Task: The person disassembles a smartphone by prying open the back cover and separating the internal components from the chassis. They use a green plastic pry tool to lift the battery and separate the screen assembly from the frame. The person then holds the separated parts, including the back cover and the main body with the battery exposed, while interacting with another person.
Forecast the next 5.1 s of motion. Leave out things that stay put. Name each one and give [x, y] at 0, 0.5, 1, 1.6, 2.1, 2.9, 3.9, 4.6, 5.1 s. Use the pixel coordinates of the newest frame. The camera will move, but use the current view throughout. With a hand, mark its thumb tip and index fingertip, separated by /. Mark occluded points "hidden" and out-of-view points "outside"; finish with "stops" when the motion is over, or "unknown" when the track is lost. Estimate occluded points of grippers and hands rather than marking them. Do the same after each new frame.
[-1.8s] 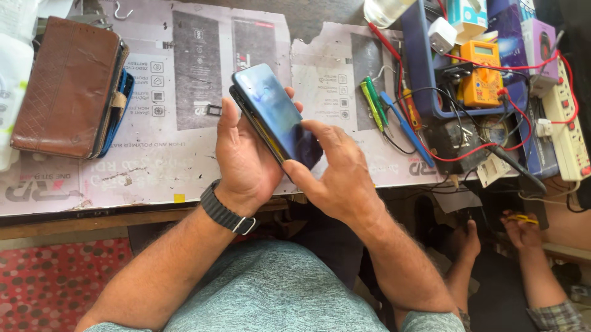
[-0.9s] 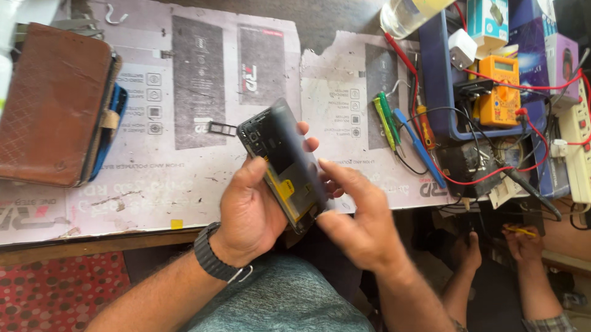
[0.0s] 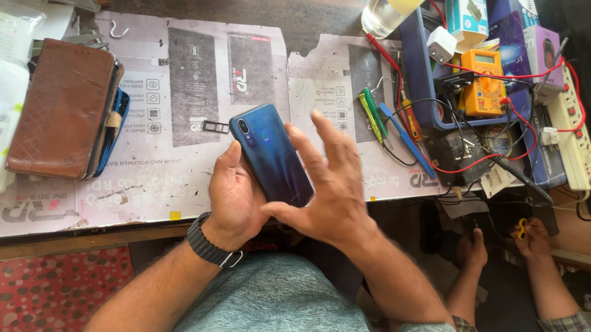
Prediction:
blue phone back cover: [272, 157] [283, 148] [293, 152] [310, 146] [277, 165] [283, 154] [267, 168] [278, 155] [272, 146]
smartphone body with yellow-edged battery: [266, 163] [271, 159] [275, 166] [273, 173] [271, 174] [285, 159] [291, 169] [299, 162] [288, 155]
left hand: [232, 139]/[277, 127] [261, 155]/[276, 113] [265, 180]/[267, 122] [259, 193]/[264, 147] [272, 187]/[275, 130] [296, 155]/[272, 119] [290, 173]/[245, 109] [302, 166]/[277, 94] [296, 157]/[273, 87]
right hand: [263, 209]/[295, 131] [292, 207]/[306, 153] [319, 207]/[315, 158] [358, 188]/[322, 159] [294, 237]/[324, 162] [280, 228]/[304, 179] [293, 214]/[287, 197] [298, 214]/[298, 178] [524, 85]/[526, 75]

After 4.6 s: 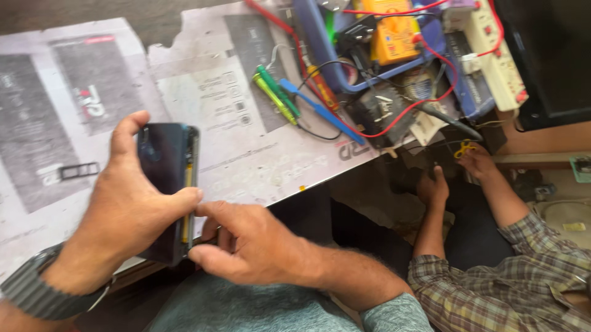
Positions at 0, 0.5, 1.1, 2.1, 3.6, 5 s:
blue phone back cover: [163, 189] [158, 178] [160, 178] [178, 184] [190, 186] [198, 180]
smartphone body with yellow-edged battery: [189, 191] [183, 181] [185, 182] [195, 185] hidden [217, 187]
green utility knife: hidden [331, 21] hidden hidden [263, 168] [265, 202]
left hand: [196, 193]/[139, 117] [191, 182]/[133, 108] [190, 184]/[132, 107] [201, 192]/[144, 111] [209, 205]/[175, 131] [217, 195]/[182, 137]
right hand: [199, 255]/[191, 211] [405, 30]/[406, 17] [323, 16]/[325, 8] [318, 13]/outside [280, 189]/[270, 178] [279, 218]/[268, 196]

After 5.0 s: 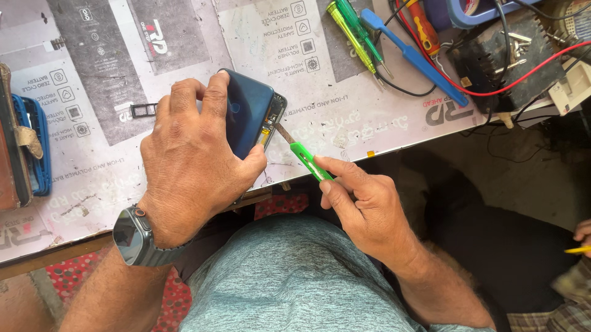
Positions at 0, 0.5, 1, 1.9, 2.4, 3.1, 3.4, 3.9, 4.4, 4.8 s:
blue phone back cover: [236, 129] [233, 133] [229, 133] [224, 137] [222, 133] [224, 134] [221, 133] [58, 107] [34, 55] [55, 44]
smartphone body with yellow-edged battery: [257, 140] [257, 143] [251, 144] [246, 144] [246, 139] [248, 139] [246, 140] [187, 148] stops
green utility knife: [311, 163] [313, 163] [313, 161] [334, 188] [320, 192] [311, 192] [317, 190] [338, 164] [336, 151] [342, 146]
left hand: [257, 149]/[221, 75] [258, 147]/[218, 75] [257, 146]/[213, 78] [254, 149]/[203, 77] [255, 146]/[204, 72] [258, 144]/[205, 70] [253, 146]/[202, 63] outside/[81, 43] [0, 33]/outside [4, 18]/outside
right hand: [324, 187]/[315, 159] [320, 189]/[314, 159] [315, 188]/[310, 162] [295, 168]/[293, 155] [286, 165]/[281, 154] [275, 167]/[281, 159] [283, 166]/[294, 156] [298, 162]/[308, 147] [295, 154]/[302, 140] [295, 152]/[295, 142]

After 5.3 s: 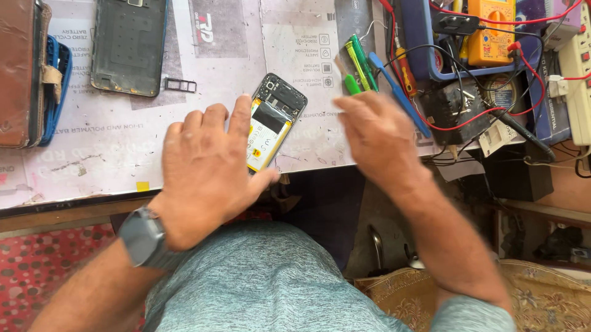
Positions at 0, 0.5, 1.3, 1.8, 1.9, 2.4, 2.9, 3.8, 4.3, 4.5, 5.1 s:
blue phone back cover: [130, 39] [130, 39] [130, 39] [138, 22] [141, 16] [160, 10] [142, 53] [144, 33] [162, 46] stops
smartphone body with yellow-edged battery: [267, 127] [270, 124] [264, 108] [297, 103] [296, 103] [295, 107] [295, 107] [291, 112] [290, 103] [296, 107] [313, 118]
green utility knife: [356, 90] [376, 104] stops
left hand: [269, 178]/[240, 99] [253, 177]/[243, 110] [268, 113]/[267, 94] [171, 36]/outside [168, 38]/outside [143, 4]/outside [121, 41]/[127, 16] [143, 22]/outside [246, 88]/[239, 48] [272, 103]/[274, 79] [304, 86]/[307, 49]
right hand: [339, 114]/[336, 100] [291, 98]/[309, 83] [271, 97]/[270, 69] [299, 99]/[310, 63] [298, 100]/[314, 63] [235, 75]/[250, 43] [171, 138]/[175, 27] [279, 132]/[330, 80] [303, 118]/[325, 99] [315, 115]/[330, 104] [347, 111]/[326, 109]

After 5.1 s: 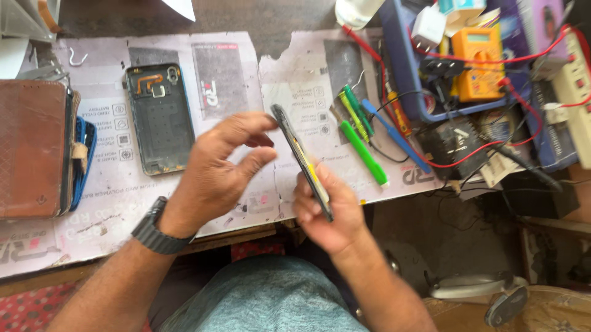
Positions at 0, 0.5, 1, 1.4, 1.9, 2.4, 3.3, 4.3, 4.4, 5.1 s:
blue phone back cover: [161, 118] [161, 118] [161, 118] [161, 118] [161, 118] [161, 118] [161, 118] [161, 118] [161, 118] [164, 95]
smartphone body with yellow-edged battery: [303, 162] [307, 163] [299, 158] [295, 163] [214, 218] [164, 262] [152, 278] [243, 168] [207, 181] [150, 203]
left hand: [275, 154]/[273, 122] [291, 179]/[295, 148] [279, 172]/[292, 144] [268, 144]/[264, 108] [156, 257]/[158, 187] [97, 320]/[74, 270] outside/[73, 281] [189, 210]/[188, 174] [157, 200]/[189, 170] [66, 256]/[118, 198]
right hand: [324, 164]/[305, 163] [315, 175]/[294, 167] [310, 171]/[293, 163] [308, 174]/[281, 157] [209, 230]/[192, 216] [135, 283]/[110, 276] [131, 317]/[116, 281] [248, 193]/[240, 165] [212, 209]/[207, 179] [166, 136]/[188, 117]

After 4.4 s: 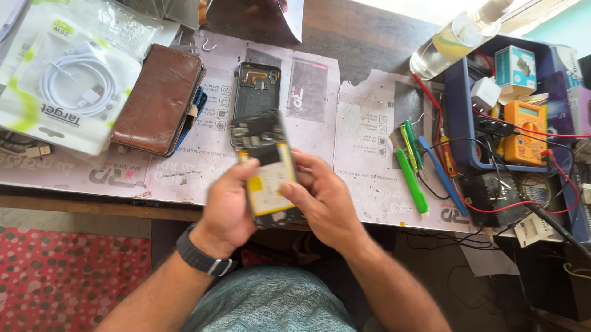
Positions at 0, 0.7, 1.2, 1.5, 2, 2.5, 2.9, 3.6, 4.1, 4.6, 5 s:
blue phone back cover: [257, 97] [269, 90] [298, 152] [292, 157] [295, 152] [305, 154] [286, 160] [275, 165] [293, 163] [293, 163] [335, 147]
smartphone body with yellow-edged battery: [268, 171] [203, 173] [239, 157] [251, 158] [250, 158] [251, 156] [255, 168] [255, 170] [241, 164] [238, 163] [250, 163]
left hand: [252, 159]/[278, 147] [179, 173]/[221, 149] [249, 165]/[261, 141] [259, 160]/[270, 139] [228, 150]/[269, 134] [237, 155]/[263, 135] [263, 181]/[260, 146] [272, 191]/[251, 144] [232, 188]/[255, 148] [221, 185]/[254, 148] [256, 183]/[253, 143]
right hand: [289, 183]/[288, 159] [263, 118]/[283, 110] [321, 165]/[299, 143] [305, 172]/[295, 133] [315, 183]/[287, 143] [328, 185]/[301, 141] [302, 198]/[285, 147] [289, 199]/[274, 154] [311, 195]/[283, 154] [311, 197]/[282, 153] [362, 173]/[321, 138]

